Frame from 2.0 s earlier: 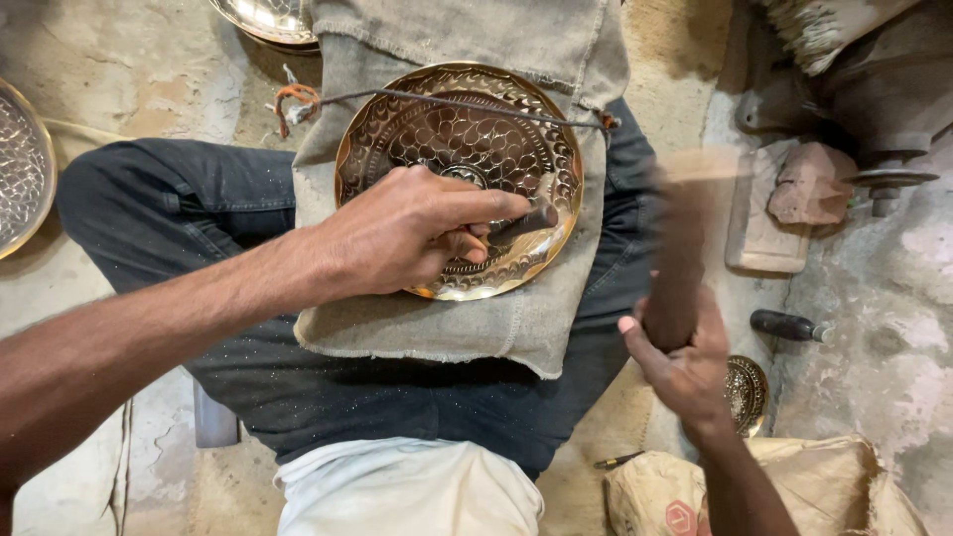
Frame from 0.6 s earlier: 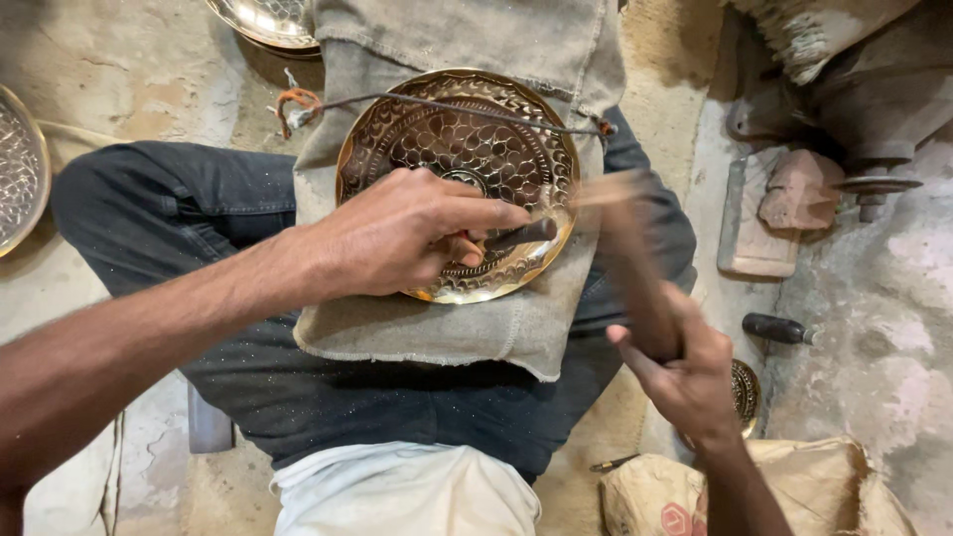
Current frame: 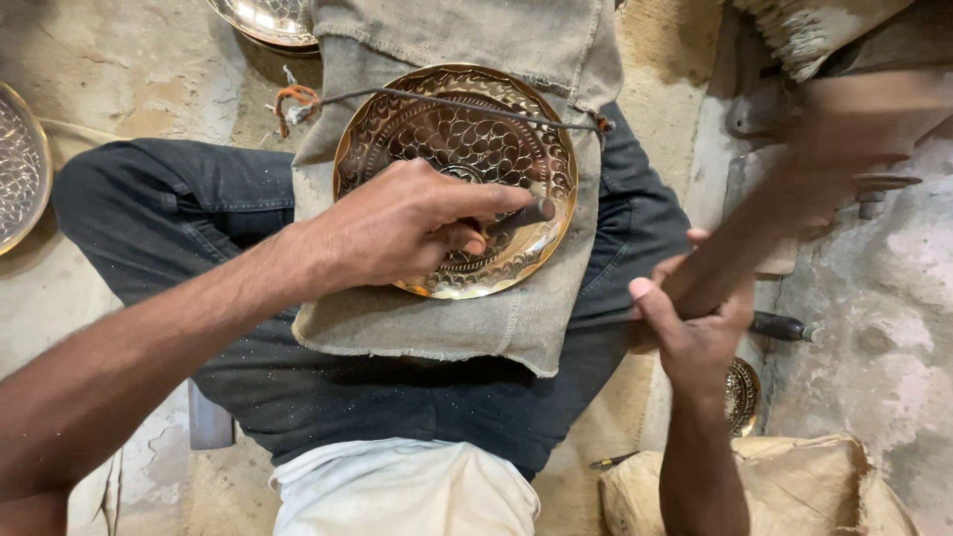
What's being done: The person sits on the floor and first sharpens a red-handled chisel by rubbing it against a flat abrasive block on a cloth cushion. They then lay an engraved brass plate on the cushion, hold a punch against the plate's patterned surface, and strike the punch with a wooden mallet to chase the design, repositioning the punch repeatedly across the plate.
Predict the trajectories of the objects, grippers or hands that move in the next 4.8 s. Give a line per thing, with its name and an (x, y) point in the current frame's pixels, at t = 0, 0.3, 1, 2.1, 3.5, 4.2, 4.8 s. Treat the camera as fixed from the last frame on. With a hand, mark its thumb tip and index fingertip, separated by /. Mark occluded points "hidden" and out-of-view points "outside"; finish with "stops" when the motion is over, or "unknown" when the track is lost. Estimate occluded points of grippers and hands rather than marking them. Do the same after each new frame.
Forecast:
metal punch: (523, 216) (519, 212) (523, 208) (407, 112) (390, 178) (533, 238) (512, 218)
dark wooden mallet stick: (774, 208) (657, 206) (655, 205) (761, 281) hidden (663, 395) (663, 395)
light wooden mallet stick with dark grip: hidden hidden hidden hidden hidden (676, 213) (590, 230)
left hand: (481, 241)/(528, 196) (479, 226)/(534, 188) (460, 221)/(528, 180) (416, 200)/(421, 174) (415, 248)/(408, 164) (487, 257)/(543, 215) (470, 247)/(516, 192)
right hand: (633, 277)/(684, 238) (618, 277)/(665, 219) (624, 287)/(653, 210) (674, 303)/(710, 293) (678, 301)/(679, 305) (618, 328)/(661, 312) (593, 325)/(628, 285)

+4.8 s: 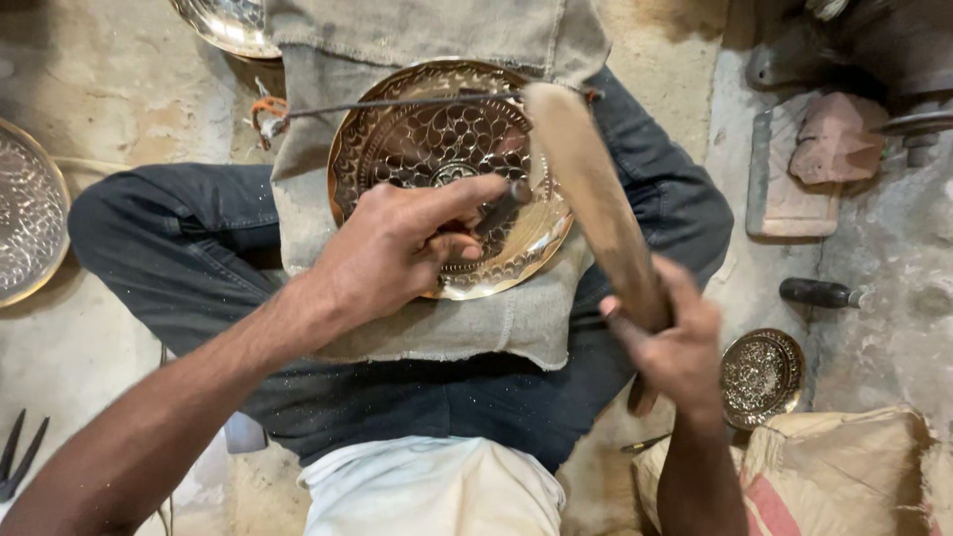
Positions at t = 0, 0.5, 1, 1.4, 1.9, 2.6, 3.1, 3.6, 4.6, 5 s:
light wooden mallet stick with dark grip: (596, 208) (585, 170) (600, 192) (546, 171) (567, 147) (588, 126) (632, 144) (549, 159) (526, 147) (530, 143)
left hand: (462, 240)/(502, 179) (453, 231)/(504, 173) (452, 227)/(500, 179) (468, 233)/(504, 188) (484, 241)/(494, 180) (475, 234)/(492, 172) (476, 232)/(496, 171) (472, 234)/(492, 173) (460, 222)/(490, 159) (456, 222)/(489, 157)
right hand: (607, 307)/(640, 263) (619, 268)/(643, 207) (616, 288)/(625, 218) (626, 292)/(631, 209) (627, 260)/(645, 181) (659, 253)/(681, 182) (654, 259)/(695, 168) (640, 277)/(652, 202) (634, 263)/(634, 177) (636, 267)/(638, 180)

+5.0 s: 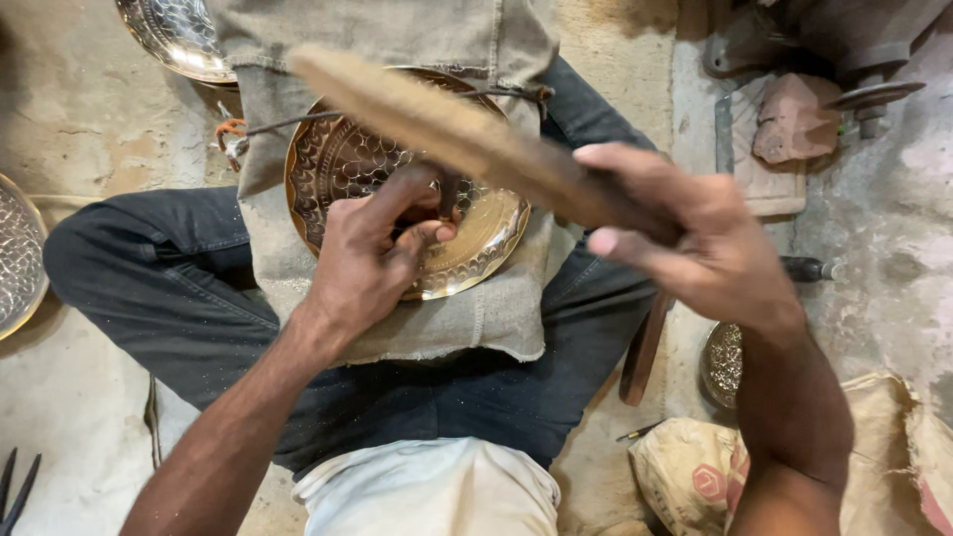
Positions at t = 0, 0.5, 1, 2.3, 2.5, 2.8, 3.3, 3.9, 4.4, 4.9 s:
metal punch: (448, 195) (452, 187) (455, 190) (409, 190) (408, 189) (412, 196) (411, 188) (422, 187) (461, 166) (529, 240)
light wooden mallet stick with dark grip: (479, 141) (535, 105) (535, 161) (532, 47) (409, 68) (440, 145) (436, 76) (438, 81) (684, 149) (636, 334)
left hand: (421, 225)/(444, 158) (428, 225)/(450, 161) (434, 232)/(444, 173) (423, 214)/(419, 178) (417, 216)/(416, 176) (418, 217)/(417, 177) (421, 216)/(418, 171) (424, 220)/(425, 167) (455, 197)/(480, 129) (484, 230)/(548, 227)
right hand: (593, 252)/(584, 169) (626, 224)/(641, 145) (611, 242)/(619, 155) (572, 151)/(595, 14) (553, 186)/(540, 88) (571, 224)/(540, 136) (576, 204)/(561, 107) (562, 191)/(551, 86) (617, 311)/(624, 251) (576, 395)/(573, 372)

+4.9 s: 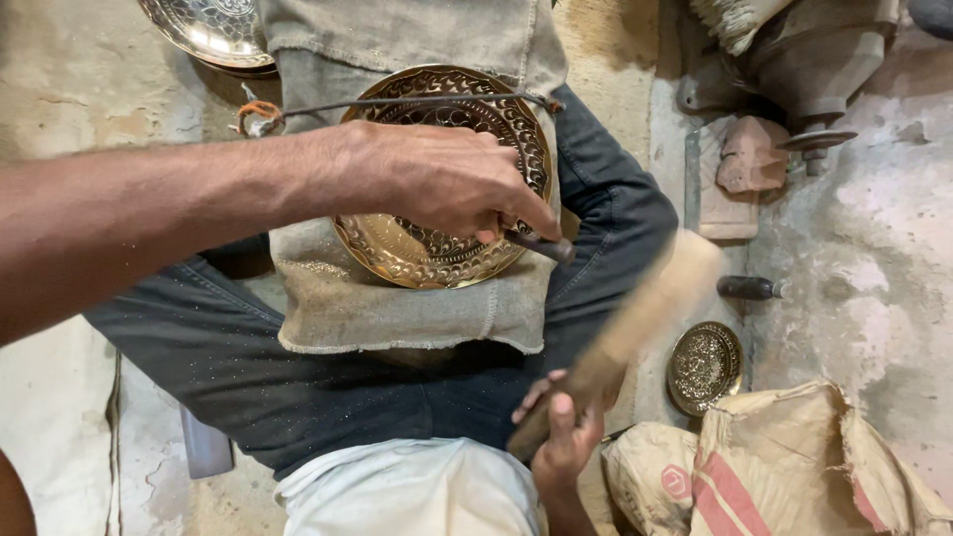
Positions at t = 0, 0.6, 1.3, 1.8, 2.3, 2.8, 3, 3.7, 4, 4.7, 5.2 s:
metal punch: (538, 244) (536, 209) (534, 222) (531, 225) (531, 227) (490, 182) (488, 177) (486, 175) (492, 174) (502, 180) (498, 187)
light wooden mallet stick with dark grip: (621, 339) (596, 323) (652, 330) (643, 332) (607, 302) (734, 264) (685, 168) (601, 173) (670, 155) (763, 172) (757, 158)
left hand: (497, 232)/(555, 234) (498, 228)/(558, 203) (489, 239)/(563, 215) (487, 232)/(553, 213) (487, 227)/(551, 213) (463, 204)/(515, 161) (437, 189)/(501, 143) (457, 199)/(495, 142) (457, 195)/(503, 144) (461, 201)/(515, 158) (462, 207)/(518, 156)
right hand: (565, 396)/(560, 375) (549, 390)/(547, 370) (576, 390)/(583, 367) (566, 392)/(571, 372) (555, 392)/(564, 371) (614, 307)/(636, 294) (625, 227)/(672, 221) (647, 218)/(657, 207) (641, 225)/(652, 226) (635, 223)/(661, 214) (621, 224)/(639, 213)

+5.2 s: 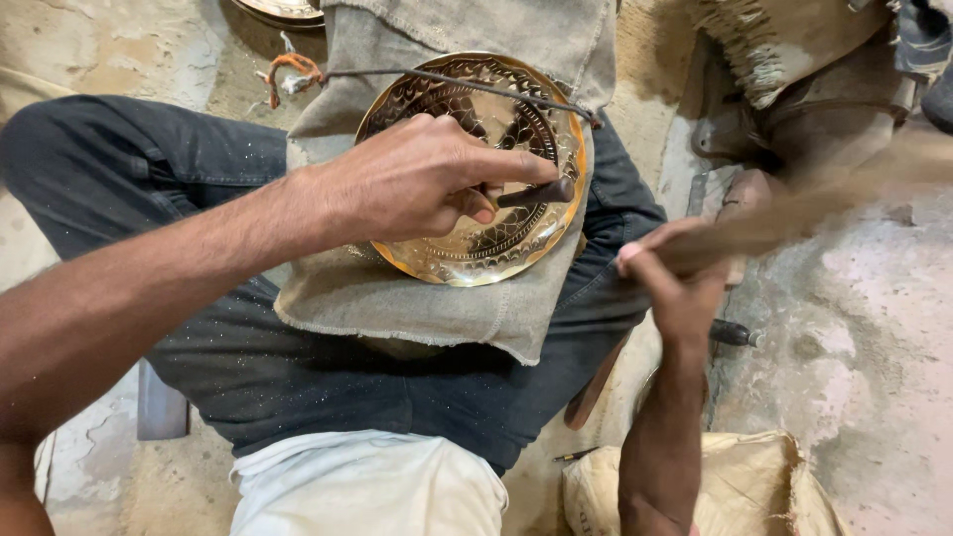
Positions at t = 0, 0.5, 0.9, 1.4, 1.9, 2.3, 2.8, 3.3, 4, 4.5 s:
metal punch: (535, 195) (535, 197) (535, 196) (535, 197) (535, 202) (541, 221) stops
light wooden mallet stick with dark grip: (782, 213) (676, 226) (623, 223) (737, 226) (612, 250) (629, 320) (660, 307) (605, 266) (655, 317) (676, 312)
left hand: (492, 208)/(563, 168) (482, 209)/(557, 171) (475, 206)/(557, 175) (483, 206)/(563, 176) (486, 205)/(572, 184) (494, 233)/(564, 215) (496, 232)/(566, 201) stops
right hand: (636, 253)/(656, 245) (624, 259)/(643, 242) (625, 268)/(636, 257) (634, 273)/(659, 263) (596, 304)/(619, 300) (583, 385)/(587, 344) (592, 387)/(601, 364) (569, 365)/(578, 343) (579, 387)/(581, 370) (598, 388)/(600, 364)

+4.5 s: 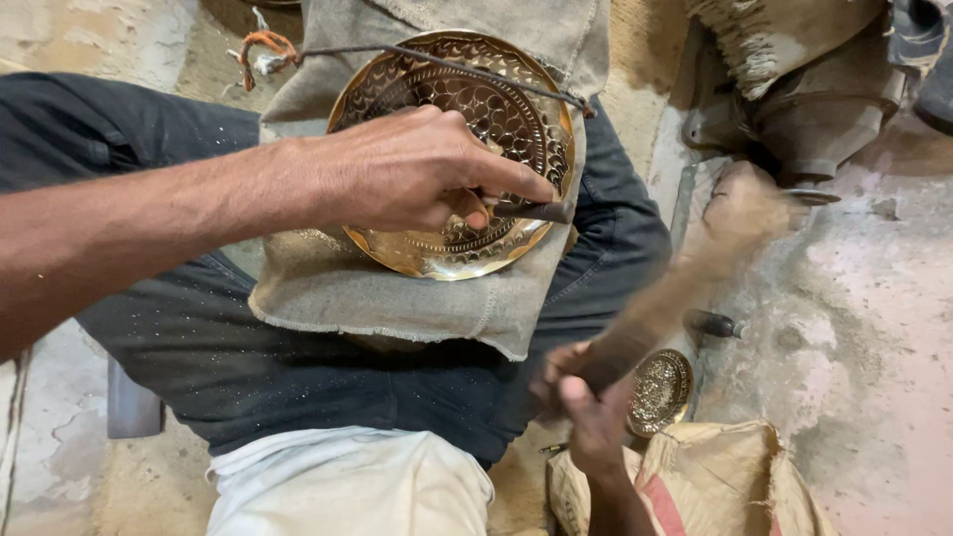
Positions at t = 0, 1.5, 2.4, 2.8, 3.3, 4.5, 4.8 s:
metal punch: (532, 211) (514, 224) (514, 223) (518, 215) (508, 205) (441, 164) (441, 164)
light wooden mallet stick with dark grip: (663, 305) (635, 344) (567, 317) (670, 333) (579, 276) (594, 116) (503, 119)
left hand: (480, 220)/(556, 193) (459, 228)/(536, 207) (458, 227)/(533, 211) (468, 228)/(535, 206) (469, 198)/(531, 177) (418, 199)/(450, 133) (422, 197)/(455, 142)
right hand: (584, 382)/(586, 358) (536, 405)/(539, 378) (532, 397)/(536, 377) (578, 402)/(575, 371) (554, 378)/(576, 350) (632, 198)/(651, 106) (631, 232)/(632, 166)

